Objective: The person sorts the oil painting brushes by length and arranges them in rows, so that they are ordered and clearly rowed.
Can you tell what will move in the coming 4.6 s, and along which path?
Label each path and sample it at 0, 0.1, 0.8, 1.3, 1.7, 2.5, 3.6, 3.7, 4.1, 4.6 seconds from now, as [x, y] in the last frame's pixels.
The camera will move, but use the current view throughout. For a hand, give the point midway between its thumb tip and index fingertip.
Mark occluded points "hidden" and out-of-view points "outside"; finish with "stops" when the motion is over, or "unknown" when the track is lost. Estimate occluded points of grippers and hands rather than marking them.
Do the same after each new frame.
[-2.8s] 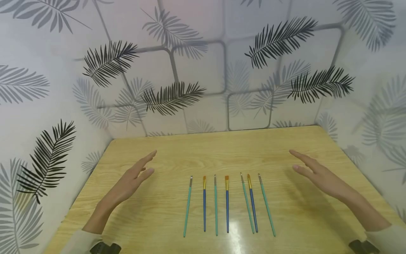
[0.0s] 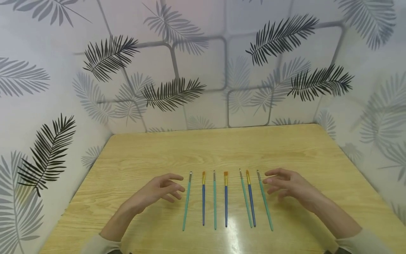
left hand: [184, 178] [185, 178] [194, 182] [197, 185] [199, 185] [201, 186] [202, 192] stops
right hand: [263, 172] [262, 173] [257, 178] [253, 178] [251, 178] [248, 181] [247, 185] stops

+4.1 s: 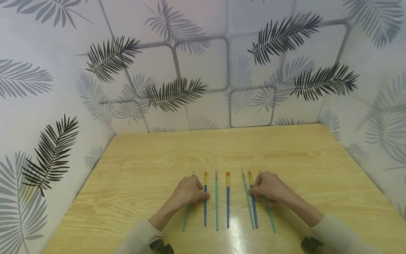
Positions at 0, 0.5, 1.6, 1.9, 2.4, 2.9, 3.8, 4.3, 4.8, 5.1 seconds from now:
blue paintbrush with gold ferrule: [206, 199] [206, 199] [205, 199] [204, 194] [203, 189] [202, 186] [205, 180] [206, 176] [205, 168] [206, 166]
blue paintbrush with gold ferrule: [254, 199] [253, 199] [255, 198] [255, 194] [255, 189] [254, 186] [251, 179] [248, 174] [244, 167] [242, 164]
left hand: [205, 192] [206, 191] [205, 191] [205, 187] [205, 179] [204, 175] [207, 169] [207, 166] [207, 158] [208, 156]
right hand: [249, 187] [249, 187] [252, 188] [250, 183] [251, 179] [250, 176] [247, 169] [243, 164] [240, 158] [238, 155]

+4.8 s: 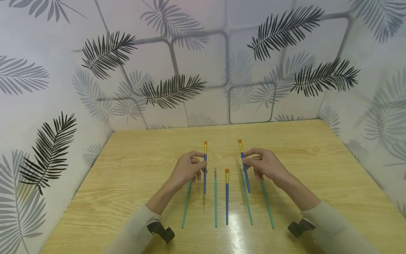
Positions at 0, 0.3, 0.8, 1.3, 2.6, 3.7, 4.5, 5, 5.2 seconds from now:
blue paintbrush with gold ferrule: [205, 167] [206, 165] [207, 161] [207, 161] [202, 154] stops
blue paintbrush with gold ferrule: [245, 166] [243, 163] [239, 160] [239, 161] [229, 152] [224, 149] [221, 148] [218, 150] [218, 150]
left hand: [207, 157] [207, 154] [208, 152] [208, 152] [204, 147] stops
right hand: [240, 157] [238, 153] [236, 152] [236, 153] [228, 146] [223, 143] [221, 143] stops

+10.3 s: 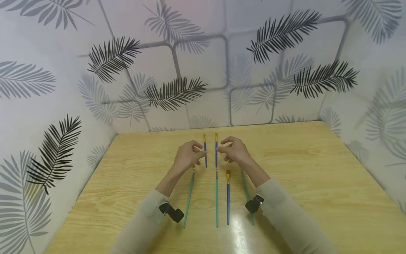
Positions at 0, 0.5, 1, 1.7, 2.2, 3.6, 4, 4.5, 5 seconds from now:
left hand: [206, 149] [205, 151] [203, 154] [205, 161] [207, 164] [216, 181] [217, 184] [218, 189] [217, 189]
right hand: [219, 144] [219, 147] [223, 150] [224, 155] [225, 159] [226, 173] [228, 174] [228, 179] [228, 184]

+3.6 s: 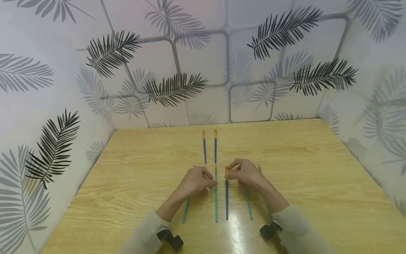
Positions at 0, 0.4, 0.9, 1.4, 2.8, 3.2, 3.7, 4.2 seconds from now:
wide blue paintbrush with gold ferrule: [227, 193] [227, 193] [227, 193] [227, 192] [229, 192] [230, 190] [228, 187] [227, 183]
long green paintbrush: [216, 193] [216, 193] [216, 193] [217, 193] [217, 192] [216, 192] [210, 190] [203, 192]
left hand: [215, 177] [216, 180] [217, 185] [216, 185] [216, 185] [213, 185] [207, 184] [201, 186]
right hand: [226, 169] [227, 171] [228, 175] [227, 181] [229, 182] [230, 182] [228, 179] [226, 173]

